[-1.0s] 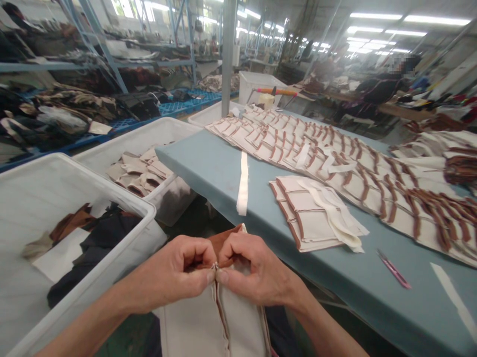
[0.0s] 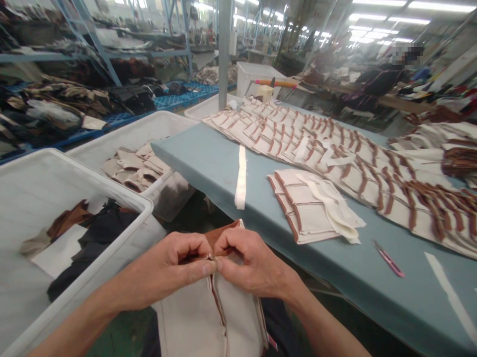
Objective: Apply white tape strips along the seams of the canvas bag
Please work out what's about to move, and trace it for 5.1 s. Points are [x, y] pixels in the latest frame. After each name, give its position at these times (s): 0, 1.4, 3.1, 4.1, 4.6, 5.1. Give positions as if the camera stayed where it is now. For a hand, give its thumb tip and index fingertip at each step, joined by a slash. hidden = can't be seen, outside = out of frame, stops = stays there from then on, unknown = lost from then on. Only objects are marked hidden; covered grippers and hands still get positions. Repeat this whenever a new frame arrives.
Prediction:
cream canvas bag piece with brown lining: [212, 302] [210, 303] [222, 296] [211, 294] [215, 277] [218, 286]
left hand: [218, 262]/[197, 272] [198, 262]/[192, 277] [197, 259]/[215, 268] [219, 244]/[199, 271] [214, 267]/[199, 285] [217, 249]/[189, 269]
right hand: [214, 261]/[223, 264] [216, 259]/[218, 266] [215, 257]/[218, 262] [216, 251]/[221, 263] [232, 264]/[235, 277] [236, 236]/[236, 238]

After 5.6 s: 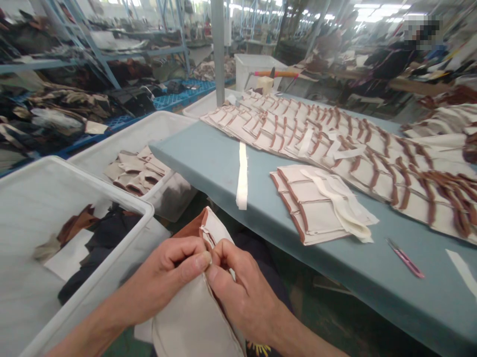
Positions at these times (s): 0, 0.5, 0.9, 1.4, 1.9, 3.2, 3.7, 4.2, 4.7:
cream canvas bag piece with brown lining: [195, 302] [187, 309] [177, 270] [217, 291] [205, 303] [232, 292] [221, 302] [218, 308] [223, 307]
left hand: [212, 254]/[189, 278] [207, 262]/[185, 289] [182, 305]/[164, 334] unknown
right hand: [202, 267]/[217, 278] [192, 281]/[209, 282] [188, 340]/[205, 314] [222, 231]/[201, 236] [224, 285]/[237, 278] [234, 251]/[236, 246] [224, 261]/[228, 269] [225, 257]/[228, 271] [216, 259]/[231, 264]

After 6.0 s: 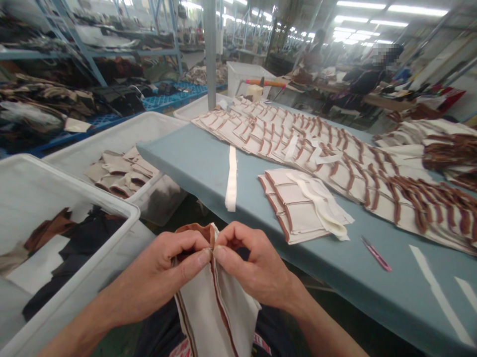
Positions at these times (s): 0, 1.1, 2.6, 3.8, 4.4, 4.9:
cream canvas bag piece with brown lining: [215, 297] [204, 297] [199, 310] [202, 308] [194, 307] [195, 301]
left hand: [211, 249]/[201, 275] [193, 258]/[179, 283] [192, 251]/[165, 277] [193, 255]/[178, 276] [179, 259]/[180, 277] [174, 268]/[188, 279]
right hand: [214, 250]/[219, 256] [197, 251]/[197, 264] [198, 259]/[204, 259] [187, 275]/[212, 267] [190, 267]/[205, 269] [192, 274]/[203, 273]

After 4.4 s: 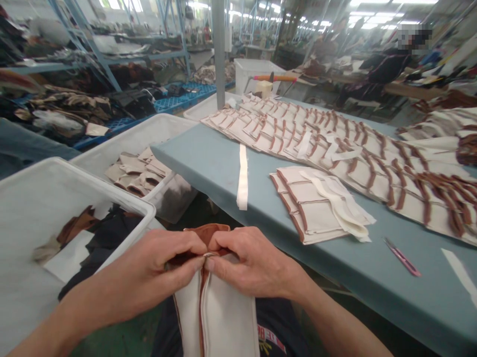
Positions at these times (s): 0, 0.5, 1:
cream canvas bag piece with brown lining: [214, 302] [215, 297] [230, 292]
left hand: [198, 255]/[199, 273] [192, 264]/[206, 275] [203, 263]/[222, 269]
right hand: [208, 263]/[222, 266] [211, 270]/[222, 270] [211, 262]/[235, 264]

